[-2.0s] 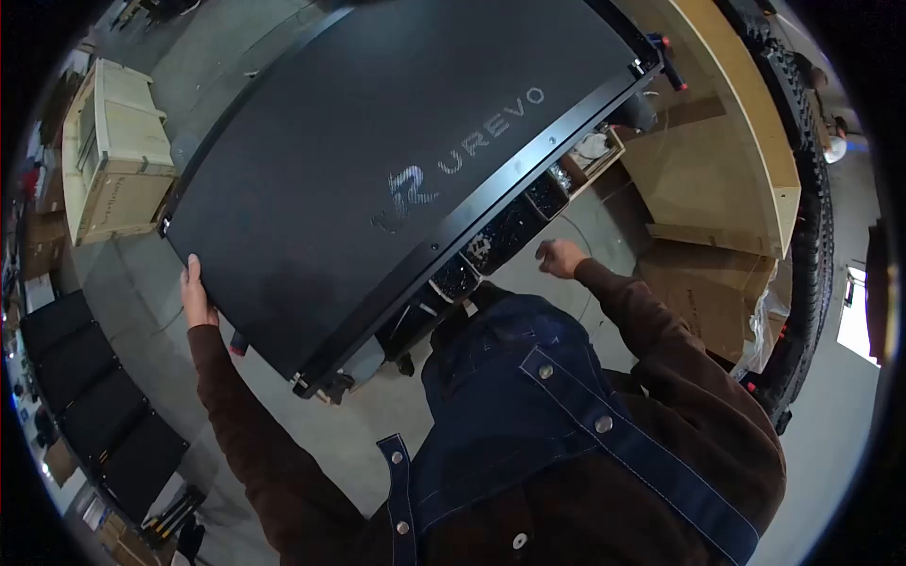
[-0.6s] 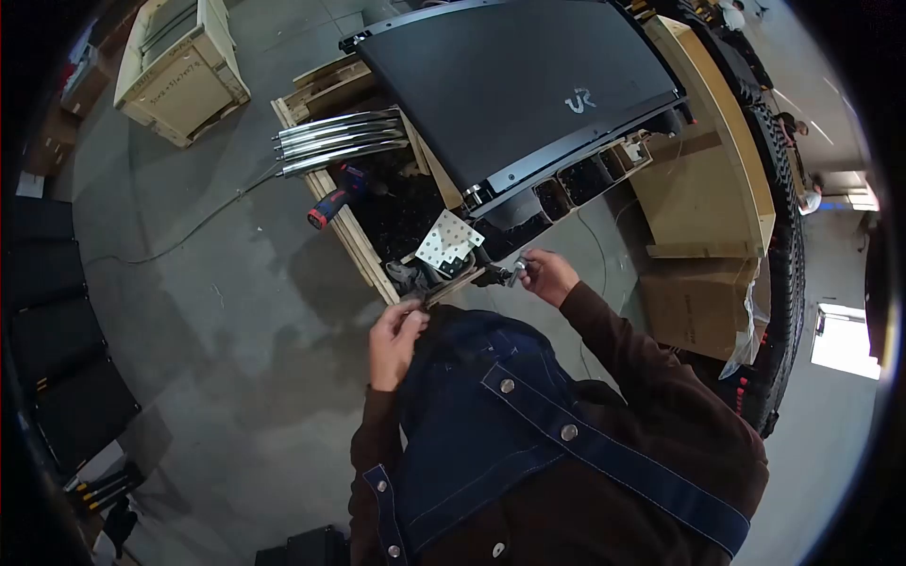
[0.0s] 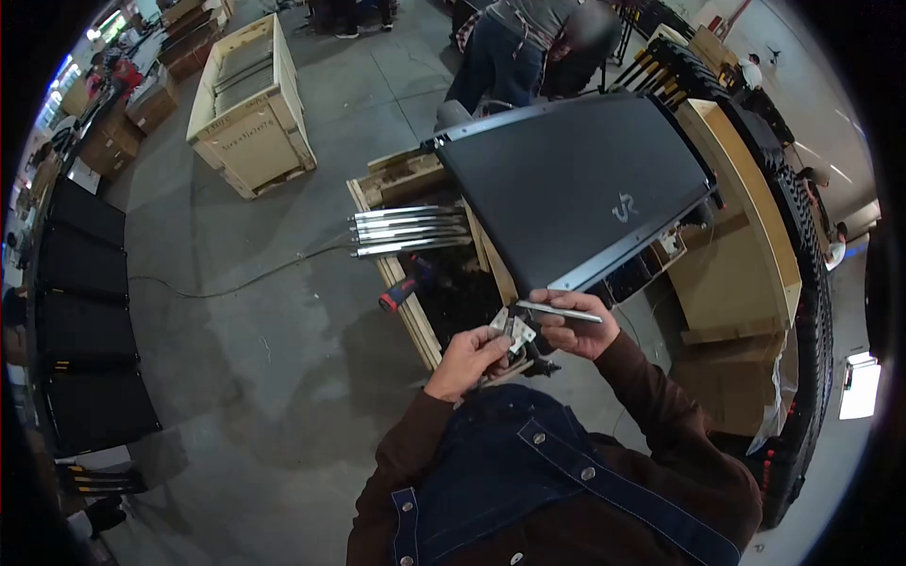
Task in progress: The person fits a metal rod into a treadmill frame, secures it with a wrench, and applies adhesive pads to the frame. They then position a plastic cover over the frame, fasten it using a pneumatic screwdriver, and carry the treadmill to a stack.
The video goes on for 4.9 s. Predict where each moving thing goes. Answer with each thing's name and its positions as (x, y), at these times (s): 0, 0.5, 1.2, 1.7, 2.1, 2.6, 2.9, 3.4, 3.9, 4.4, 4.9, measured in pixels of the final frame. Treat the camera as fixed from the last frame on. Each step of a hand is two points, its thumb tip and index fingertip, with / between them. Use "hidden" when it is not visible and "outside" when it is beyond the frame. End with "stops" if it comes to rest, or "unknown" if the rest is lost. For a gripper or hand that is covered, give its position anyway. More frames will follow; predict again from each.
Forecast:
silver L-shaped socket wrench: (555, 310) (497, 152) (388, 84) (376, 85) (373, 89) (365, 100) (359, 109) (358, 111) (370, 90) (372, 87) (361, 95)
left hand: (507, 339)/(509, 348) (478, 227)/(487, 234) (419, 151)/(410, 141) (434, 151)/(416, 137) (435, 152)/(417, 137) (436, 157)/(430, 155) (433, 158)/(438, 157) (435, 158)/(443, 156) (439, 151)/(439, 156) stops
right hand: (558, 299)/(540, 298) (494, 180)/(485, 180) (427, 113)/(429, 108) (424, 112)/(426, 108) (420, 120)/(419, 115) (419, 126)/(411, 116) (425, 122)/(411, 116) (424, 124)/(411, 117) (424, 111)/(424, 109) (425, 111)/(422, 109) (422, 120)/(411, 110)

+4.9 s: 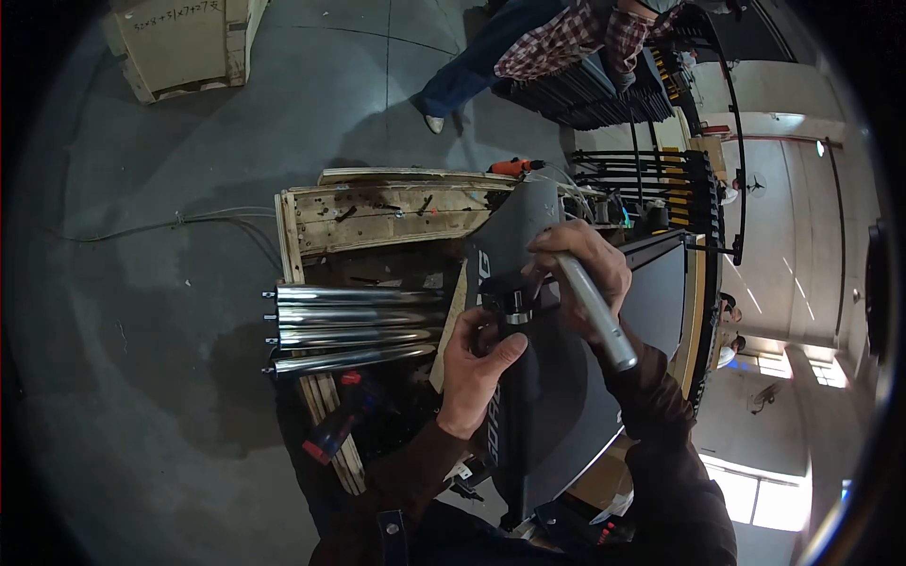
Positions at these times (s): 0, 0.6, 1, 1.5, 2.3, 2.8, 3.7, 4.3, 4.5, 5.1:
silver L-shaped socket wrench: (592, 304) (648, 246) (630, 301) (630, 299) (634, 284) (629, 282) (523, 308) (533, 379) (501, 408) (478, 332)
left hand: (524, 340)/(500, 313) (495, 313)/(498, 291) (496, 314)/(495, 287) (494, 321)/(500, 293) (549, 351)/(526, 315) (554, 345)/(524, 304) (543, 344)/(493, 301) (482, 407)/(479, 389) (489, 413)/(488, 392) (489, 342)/(479, 325)
right hand: (542, 275)/(542, 242) (616, 256)/(599, 241) (603, 287)/(596, 281) (599, 292)/(593, 292) (611, 283)/(601, 282) (594, 285)/(582, 281) (546, 325)/(536, 303) (530, 413)/(532, 394) (487, 432)/(490, 423) (468, 342)/(454, 329)

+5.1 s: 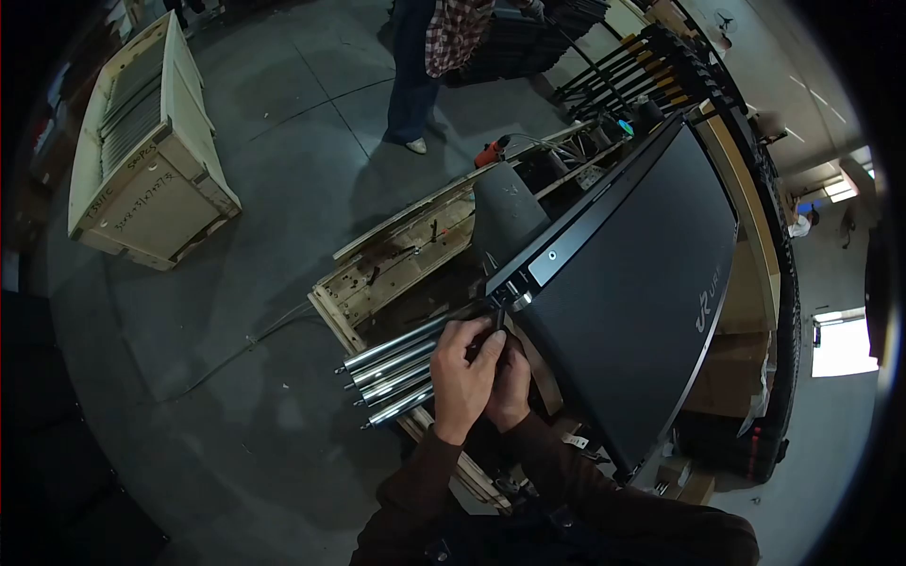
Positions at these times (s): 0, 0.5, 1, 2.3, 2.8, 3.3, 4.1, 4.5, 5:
silver L-shaped socket wrench: (498, 328) (491, 337) (479, 346) (478, 350) (590, 500) (677, 380) (641, 381) stops
small tub with white adhesive pad sheets: (575, 443) (575, 443) (575, 443) (575, 443) (575, 443) (575, 443) (575, 443) (575, 443) (560, 462)
left hand: (502, 336)/(491, 325) (464, 364)/(455, 347) (448, 343)/(448, 332) (475, 394)/(467, 374) (554, 445)/(539, 423) (633, 411)/(596, 399) (634, 408)/(602, 391) (538, 472)/(526, 471) (550, 471)/(534, 480)
right hand: (501, 337)/(483, 332) (496, 314)/(485, 342) (499, 326)/(467, 321) (472, 359)/(457, 372) (602, 506)/(595, 502) (665, 383)/(667, 373) (641, 416)/(638, 410) (562, 468)/(563, 470) (564, 470)/(567, 467)

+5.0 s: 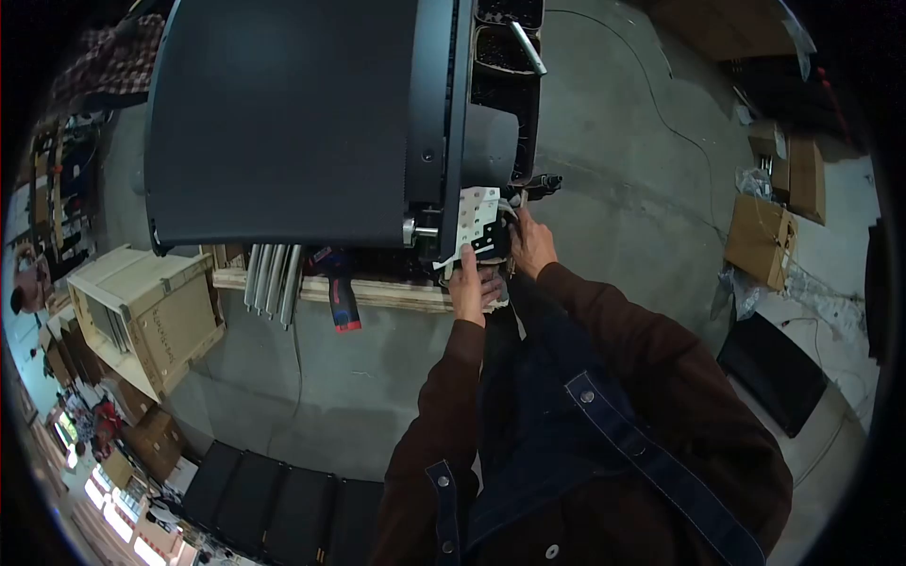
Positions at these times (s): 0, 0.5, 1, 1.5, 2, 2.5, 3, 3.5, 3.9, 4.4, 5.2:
small tub with white adhesive pad sheets: (478, 226) (472, 273) (474, 314) (469, 350) (473, 356) (493, 292) (496, 224) (450, 247) stops
gray cloth: (496, 274) (496, 274) (496, 274) (477, 238) (474, 246) (483, 217) hidden hidden hidden hidden hidden
thin dark metal pin: hidden hidden hidden hidden hidden hidden (555, 208) (457, 286) (263, 344) (198, 340) (153, 266)
left hand: (466, 247)/(481, 260) (463, 282)/(465, 271) (453, 323)/(440, 310) (447, 358)/(437, 345) (457, 364)/(444, 348) (474, 304)/(472, 292) (476, 235)/(486, 240) (450, 288)/(463, 281) (256, 353)/(260, 346) (197, 344)/(203, 331) (148, 267)/(158, 257)
right hand: (513, 226)/(517, 218) (510, 279)/(516, 267) (536, 255)/(526, 242) (488, 254)/(473, 233) (472, 264)/(472, 256) (504, 208)/(497, 193) (562, 212)/(556, 210) (459, 289)/(460, 286) (270, 354)/(276, 348) (302, 299)/(311, 297) (258, 289)/(271, 279)

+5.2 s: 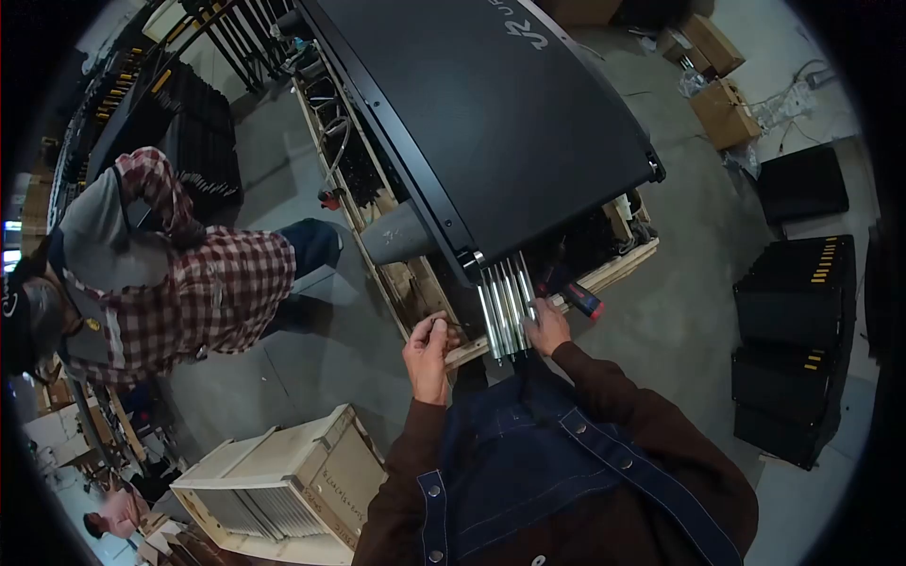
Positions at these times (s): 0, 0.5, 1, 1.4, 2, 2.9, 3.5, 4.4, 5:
long black bar: hidden hidden hidden (409, 165) (358, 188) (386, 145) (433, 200) (416, 241) (392, 267)
thin dark metal pin: (444, 323) (430, 279) hidden hidden hidden hidden (439, 258) (434, 260) (446, 262)
left hand: (443, 323)/(443, 314) (425, 279)/(417, 268) (381, 283)/(381, 271) (403, 158)/(394, 166) (342, 186)/(346, 197) (453, 331)/(451, 313) (425, 261)/(423, 260) (431, 256)/(431, 255) (441, 259)/(441, 254)
right hand: (530, 315)/(539, 299) (505, 327)/(505, 323) (446, 296)/(444, 279) (425, 215)/(428, 181) (427, 209)/(436, 181) (460, 214)/(447, 200) (518, 208)/(502, 191) (483, 217)/(453, 202) (453, 227)/(406, 240)

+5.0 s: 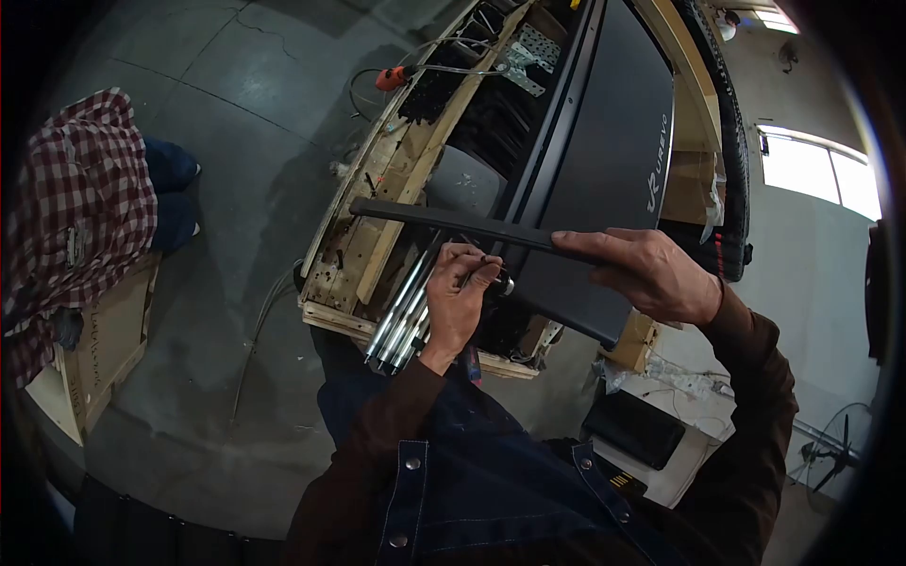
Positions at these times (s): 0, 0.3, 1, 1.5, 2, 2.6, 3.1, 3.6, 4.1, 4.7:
long black bar: (488, 231) (500, 255) (488, 244) (491, 290) (491, 296) (498, 271) (494, 264) (502, 269) (493, 249) (485, 261)
thin dark metal pin: (497, 272) (495, 274) (490, 280) hidden hidden (497, 282) (500, 280) (499, 280) (498, 278) (457, 278)
left hand: (499, 266)/(497, 260) (498, 270)/(496, 265) (491, 289)/(491, 277) (483, 293)/(485, 288) (491, 297)/(489, 289) (495, 284)/(496, 280) (500, 280)/(498, 278) (497, 279)/(494, 275) (495, 280)/(494, 274) (440, 279)/(448, 275)
right hand: (602, 284)/(563, 242) (603, 286)/(562, 247) (599, 311)/(573, 265) (599, 324)/(560, 286) (604, 322)/(558, 291) (611, 324)/(575, 284) (611, 316)/(575, 277) (613, 317)/(578, 280) (613, 313)/(575, 276) (601, 325)/(574, 284)

